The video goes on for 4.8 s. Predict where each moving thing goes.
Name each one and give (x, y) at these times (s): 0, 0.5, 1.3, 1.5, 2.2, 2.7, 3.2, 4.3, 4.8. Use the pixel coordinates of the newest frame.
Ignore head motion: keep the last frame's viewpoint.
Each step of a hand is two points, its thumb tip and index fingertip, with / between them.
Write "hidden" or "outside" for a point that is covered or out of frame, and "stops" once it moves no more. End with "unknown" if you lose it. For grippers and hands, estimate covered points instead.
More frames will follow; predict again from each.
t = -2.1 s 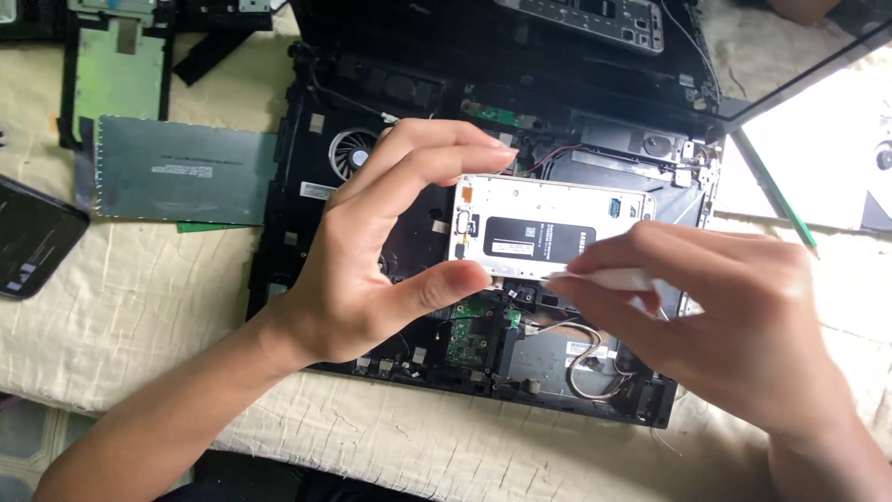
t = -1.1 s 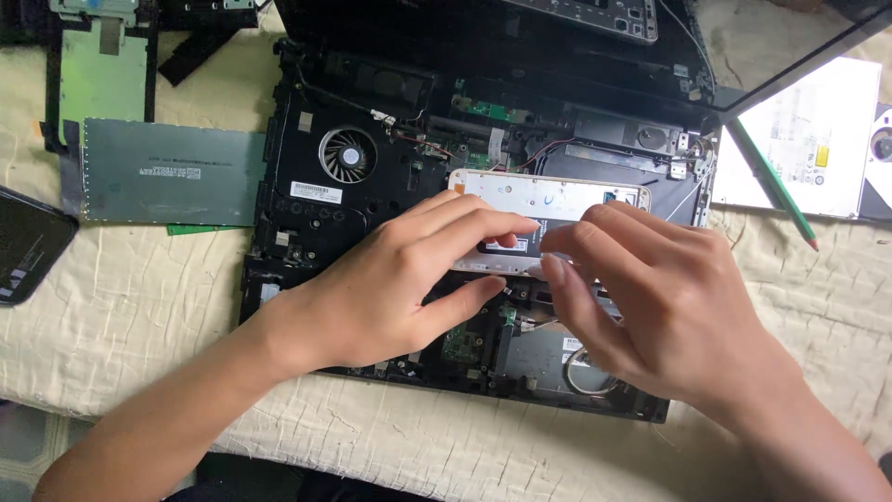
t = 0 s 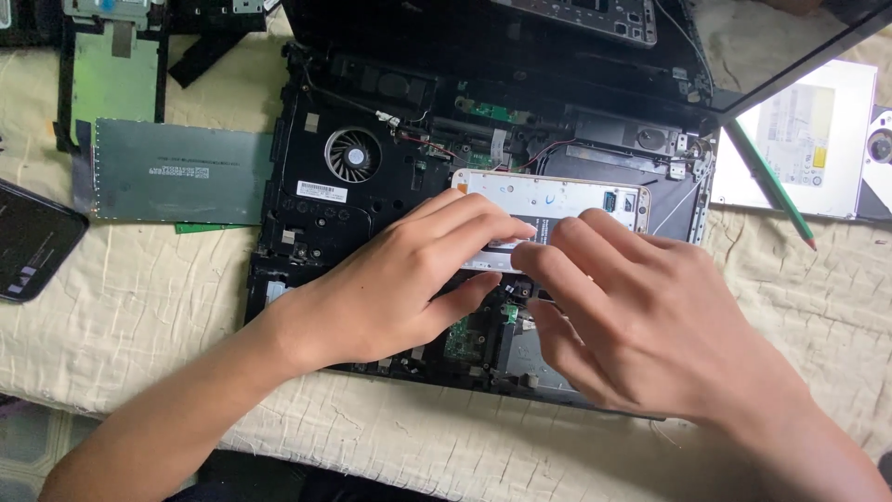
left hand: (503, 275)/(529, 245) (499, 274)/(528, 239) (493, 280)/(530, 238) (493, 283)/(529, 239) (492, 281)/(530, 238) (486, 279)/(527, 239) (484, 281)/(527, 243) (488, 281)/(530, 241) (498, 287)/(537, 242)
right hand: (537, 295)/(532, 269) (551, 272)/(546, 276) (550, 294)/(542, 270) (554, 295)/(549, 281) (568, 299)/(558, 293) (558, 273)/(559, 295) (557, 303)/(557, 297) unknown

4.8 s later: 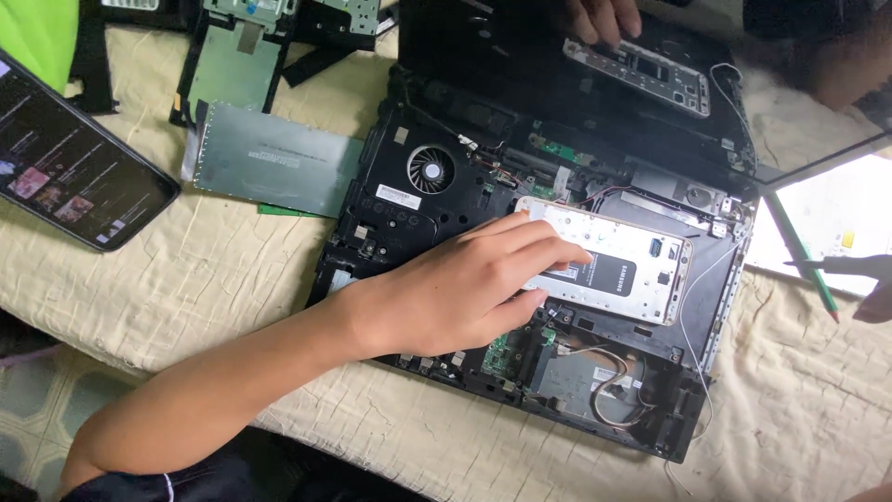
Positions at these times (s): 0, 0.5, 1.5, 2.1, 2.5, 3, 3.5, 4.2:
white precision screwdriver: hidden outside (743, 202) (740, 201) (733, 202) (785, 199) (640, 298) (650, 313)
left hand: (543, 297)/(585, 262) (558, 274)/(585, 257) (556, 280)/(581, 260) (556, 281)/(581, 260) (556, 280)/(582, 259) (555, 280)/(581, 255) (583, 318)/(576, 276) (571, 292)/(559, 275)

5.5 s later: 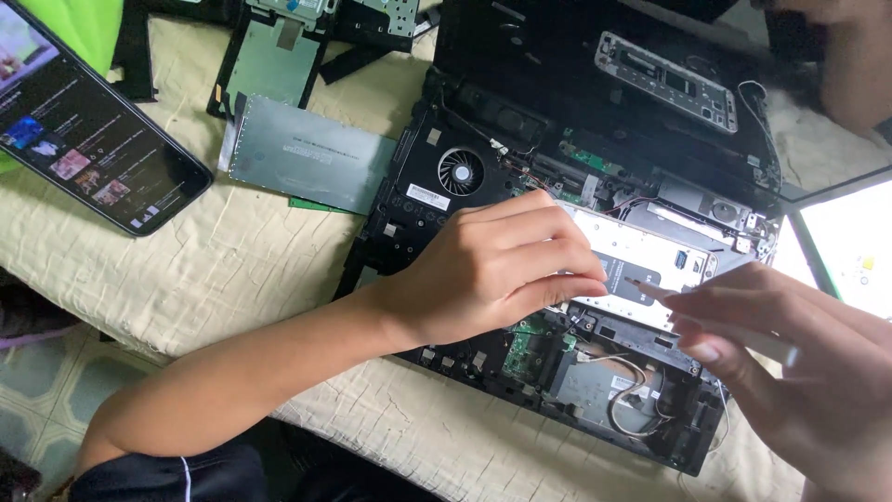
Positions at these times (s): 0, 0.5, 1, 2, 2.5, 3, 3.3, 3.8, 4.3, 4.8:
white precision screwdriver: (714, 322) (696, 336) (688, 316) (690, 311) (685, 312) (683, 310) (829, 310) (786, 240) (755, 238) (750, 236)
left hand: (604, 296)/(600, 279) (602, 303)/(607, 285) (603, 304)/(611, 282) (606, 303)/(608, 280) (605, 312)/(606, 288) (606, 319)/(607, 283) (599, 348)/(613, 238) (612, 331)/(612, 310) (611, 320)/(609, 308) (610, 311)/(608, 301)
right hand: (687, 340)/(681, 297) (657, 340)/(671, 293) (659, 327)/(674, 299) (680, 325)/(664, 294) (684, 322)/(658, 302) (678, 320)/(651, 298) (795, 321)/(804, 287) (752, 228)/(778, 244) (716, 233)/(747, 243) (710, 234)/(745, 239)

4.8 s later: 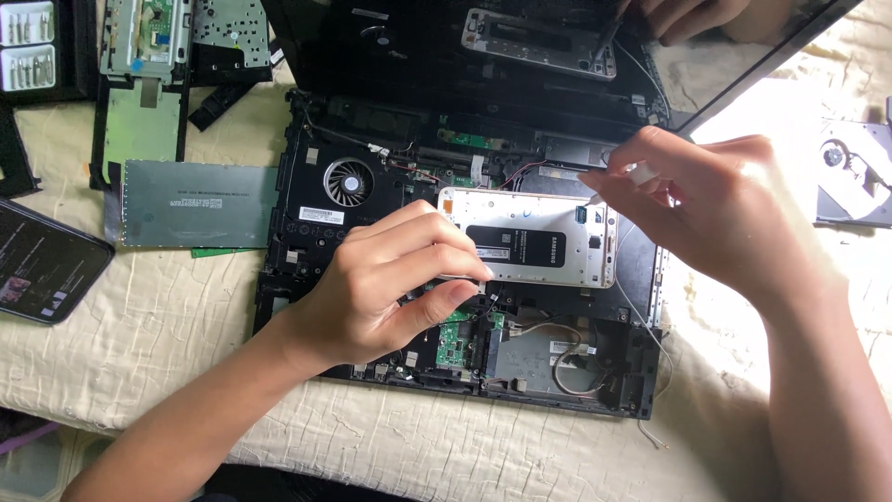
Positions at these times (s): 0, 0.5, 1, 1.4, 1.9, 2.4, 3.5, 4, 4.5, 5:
white precision screwdriver: (627, 179) (616, 185) (613, 188) (606, 190) (605, 181) (613, 190) (629, 198) stops
left hand: (469, 291)/(485, 279) (489, 285)/(493, 264) (490, 288)/(492, 265) (486, 288)/(490, 269) (488, 291)/(490, 270) (487, 293)/(484, 272) (487, 297)/(483, 277) stops
right hand: (592, 185)/(624, 182) (604, 172)/(598, 159) (610, 170)/(607, 167) (601, 176)/(603, 154) (604, 181)/(603, 167) (613, 184)/(607, 172) (610, 202)/(612, 186) (623, 209)/(613, 204) (628, 201)/(637, 180) (619, 197)/(621, 187)

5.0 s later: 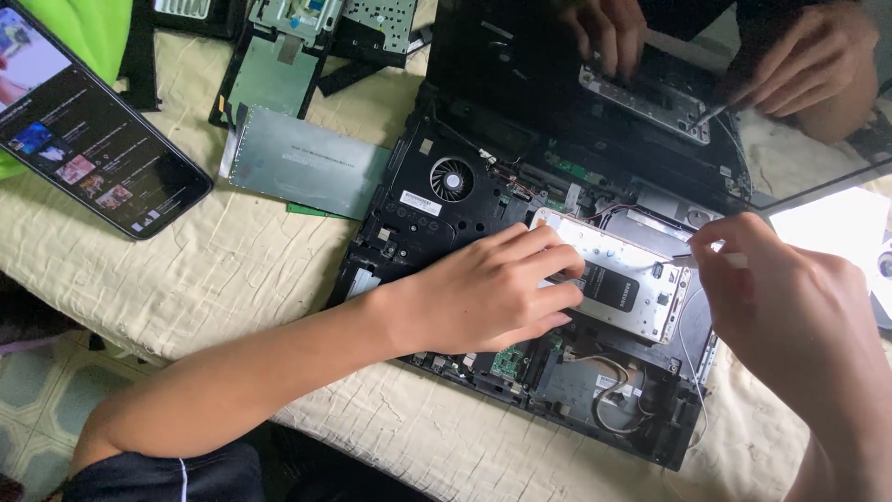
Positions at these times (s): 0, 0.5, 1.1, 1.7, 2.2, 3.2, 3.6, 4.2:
right hand: (705, 257)/(708, 248) (705, 250)/(718, 240) (697, 258)/(704, 266) (706, 270)/(712, 256) (710, 253)/(713, 259) (714, 268)/(712, 240) stops

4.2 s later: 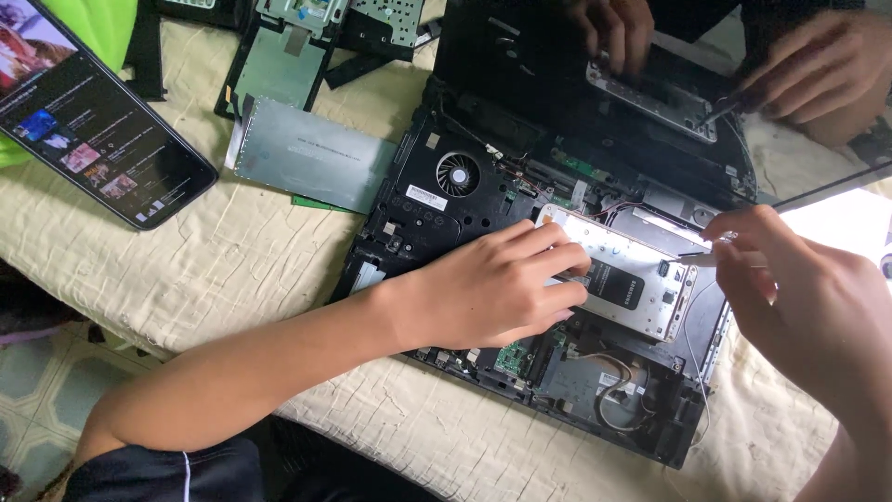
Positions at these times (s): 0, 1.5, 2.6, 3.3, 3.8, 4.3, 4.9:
right hand: (723, 253)/(714, 235) (711, 253)/(711, 240) (693, 259)/(695, 268) (722, 269)/(726, 246) (721, 252)/(721, 241) (713, 271)/(720, 253) (701, 256)/(713, 258)

